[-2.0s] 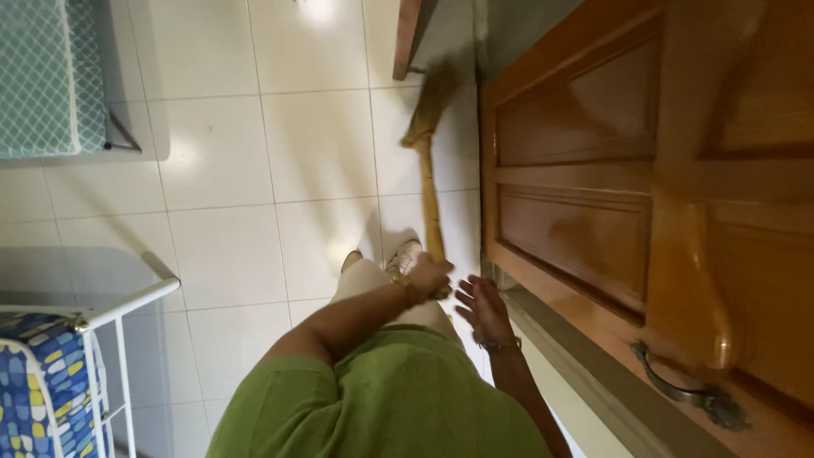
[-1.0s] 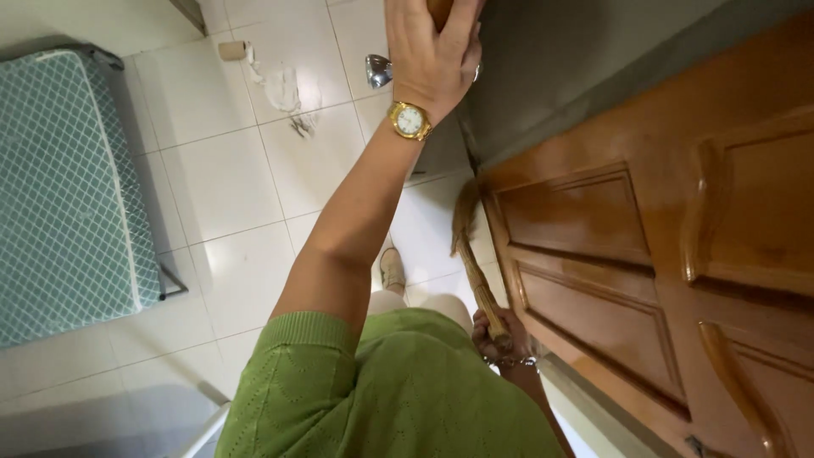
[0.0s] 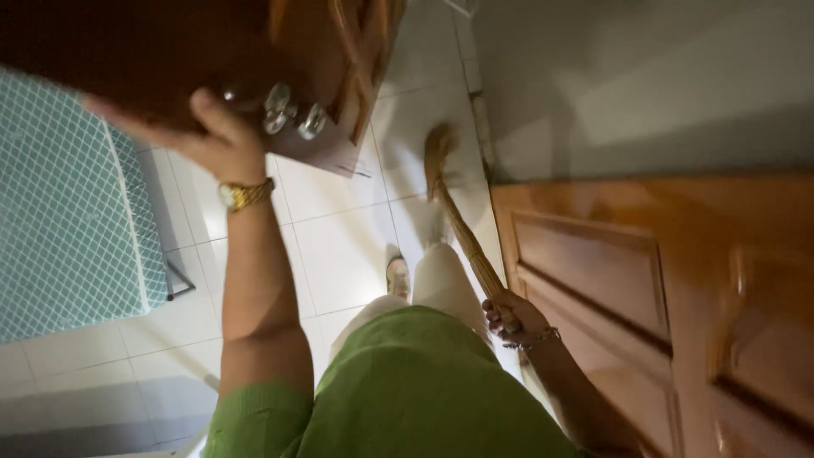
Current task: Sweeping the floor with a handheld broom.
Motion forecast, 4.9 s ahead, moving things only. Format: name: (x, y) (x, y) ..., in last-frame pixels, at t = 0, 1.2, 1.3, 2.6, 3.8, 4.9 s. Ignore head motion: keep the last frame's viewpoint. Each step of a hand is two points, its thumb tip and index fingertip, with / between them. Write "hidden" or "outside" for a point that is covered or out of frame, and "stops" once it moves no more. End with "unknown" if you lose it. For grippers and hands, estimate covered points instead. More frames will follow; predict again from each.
straw hand broom: (453, 214) (429, 84) (459, 63) (491, 176) (438, 284) (372, 240)
wooden door with silver round knob: (242, 64) (181, 75) (179, 87) (241, 73) (465, 73) (465, 73)
left hand: (191, 93)/(93, 111) (85, 194)/(83, 159) (88, 207)/(89, 171) (265, 109)/(163, 116) (465, 338)/(459, 333) (396, 332)/(389, 316)
right hand: (494, 293)/(489, 302) (512, 144)/(508, 135) (527, 140)/(526, 134) (496, 268)/(498, 262) (476, 345)/(477, 326) (450, 345)/(451, 317)

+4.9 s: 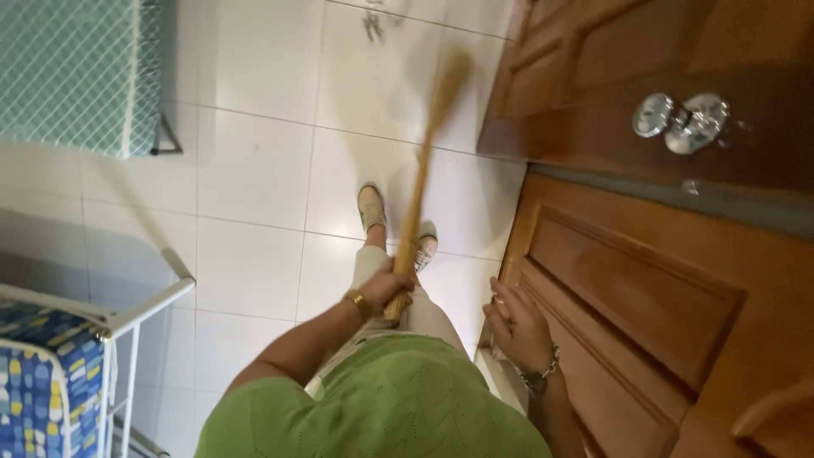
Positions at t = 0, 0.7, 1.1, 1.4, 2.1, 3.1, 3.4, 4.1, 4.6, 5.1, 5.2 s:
straw hand broom: (421, 172) (327, 150) (206, 358) (225, 339) (159, 122) outside outside outside outside outside outside
left hand: (412, 275)/(407, 257) (343, 268)/(347, 271) (289, 411)/(289, 409) (284, 325)/(295, 333) (191, 254)/(217, 252) (226, 51)/(252, 64) (120, 63)/(147, 51) (11, 221)/(11, 200) outside outside/(2, 161) outside
right hand: (486, 308)/(493, 281) (442, 328)/(432, 305) (393, 346)/(372, 326) (365, 312)/(348, 290) (282, 256)/(264, 230) outside outside outside outside outside outside

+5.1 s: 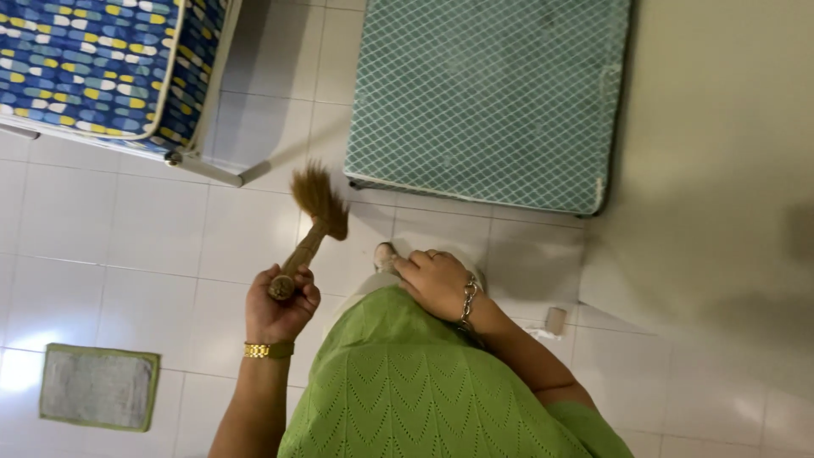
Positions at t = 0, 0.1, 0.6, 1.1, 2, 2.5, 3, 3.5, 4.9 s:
straw hand broom: (314, 237) (332, 248) (455, 342) (509, 387) (448, 389) (353, 337) (281, 199) (312, 33) (273, 165)
left hand: (277, 270)/(304, 260) (297, 277)/(324, 264) (438, 379)/(457, 363) (487, 398)/(510, 389) (444, 419)/(458, 404) (353, 346)/(369, 341) (334, 227)/(333, 225) (315, 153)/(305, 145) (315, 192)/(310, 198)
right hand: (402, 287)/(396, 267) (434, 298)/(424, 276) (571, 371)/(554, 360) (595, 396)/(579, 378) (587, 375)/(569, 359) (459, 313)/(436, 298) (331, 218)/(322, 240) (377, 59)/(377, 67) (351, 110)/(343, 108)

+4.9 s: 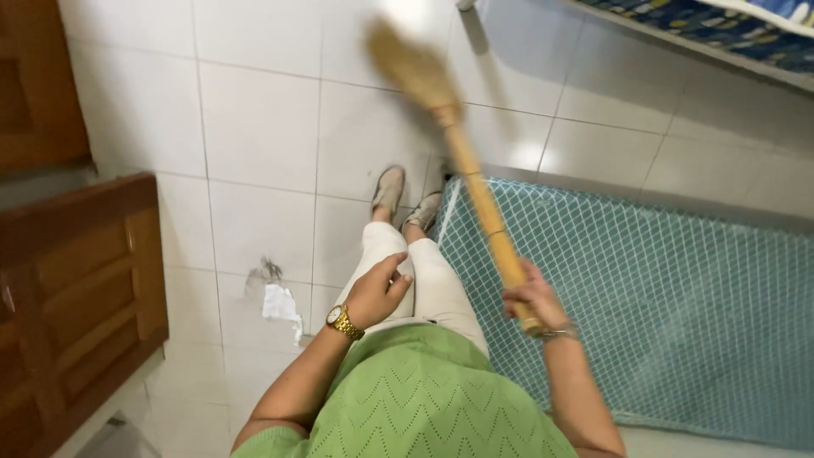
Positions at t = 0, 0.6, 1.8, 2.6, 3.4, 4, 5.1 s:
straw hand broom: (460, 153) (424, 152) outside outside outside outside (380, 70)
left hand: (409, 280)/(406, 254) (358, 283)/(353, 264) (199, 72)/(216, 83) outside outside outside outside
right hand: (509, 289)/(517, 256) (423, 243)/(431, 234) (218, 67)/(215, 41) outside outside outside (62, 153)/(100, 155)

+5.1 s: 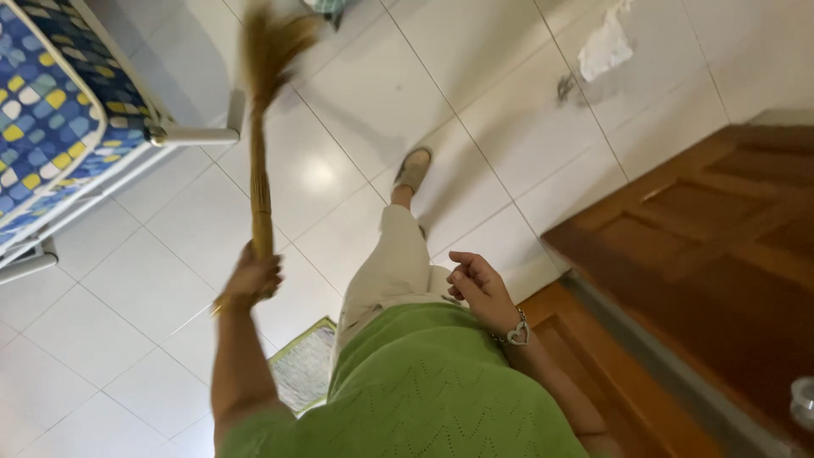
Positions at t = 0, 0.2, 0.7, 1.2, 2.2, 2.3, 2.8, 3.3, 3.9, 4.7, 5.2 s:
straw hand broom: (258, 140) (304, 154) (497, 52) (343, 135) (324, 54) (334, 32) (302, 117) (579, 106) (557, 117) (282, 89) outside
left hand: (283, 252)/(270, 243) (370, 220)/(371, 215) (441, 166)/(427, 146) (349, 235)/(332, 227) (330, 150)/(328, 159) (319, 137)/(322, 148) (341, 188)/(343, 198) (598, 161)/(598, 170) (540, 189)/(560, 184) (291, 122)/(309, 111) outside
right hand: (459, 276)/(452, 258) (470, 240)/(464, 223) (503, 208)/(496, 192) (475, 160)/(464, 143) (452, 116)/(446, 104) (459, 125)/(454, 113) (608, 155)/(598, 136) (736, 199)/(724, 178) (697, 133)/(676, 115) (431, 25)/(405, 16) outside

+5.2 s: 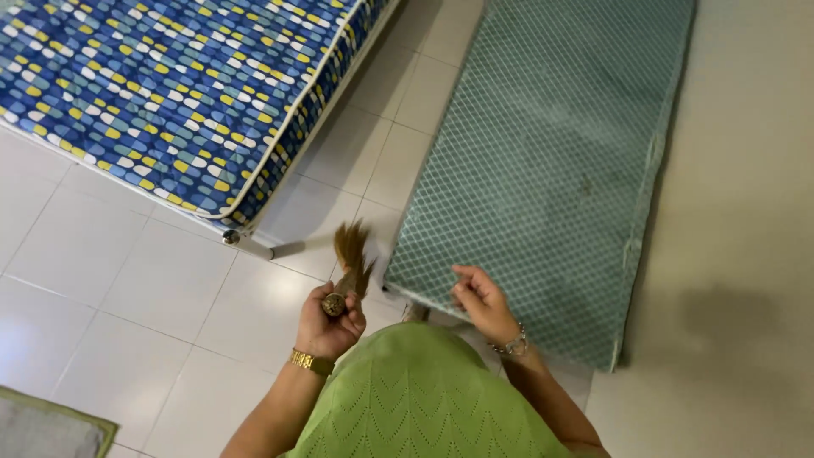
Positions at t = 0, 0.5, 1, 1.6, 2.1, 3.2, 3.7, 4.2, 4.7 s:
straw hand broom: (347, 277) (301, 235) (227, 220) (208, 232) (183, 246) (91, 223) (104, 226) (135, 251) (185, 336)
left hand: (331, 287)/(346, 290) (277, 250)/(293, 251) (225, 233)/(230, 240) (175, 259)/(192, 262) (190, 256)/(201, 254) (85, 233)/(96, 232) (91, 237)/(107, 239) (131, 262)/(144, 268) (163, 351)/(170, 363)
right hand: (459, 291)/(453, 272) (396, 242)/(389, 226) (318, 234)/(316, 217) (275, 236)/(271, 219) (281, 192)/(274, 180) (147, 173)/(148, 161) (155, 209)/(159, 191) (161, 281)/(171, 256) outside/(244, 450)

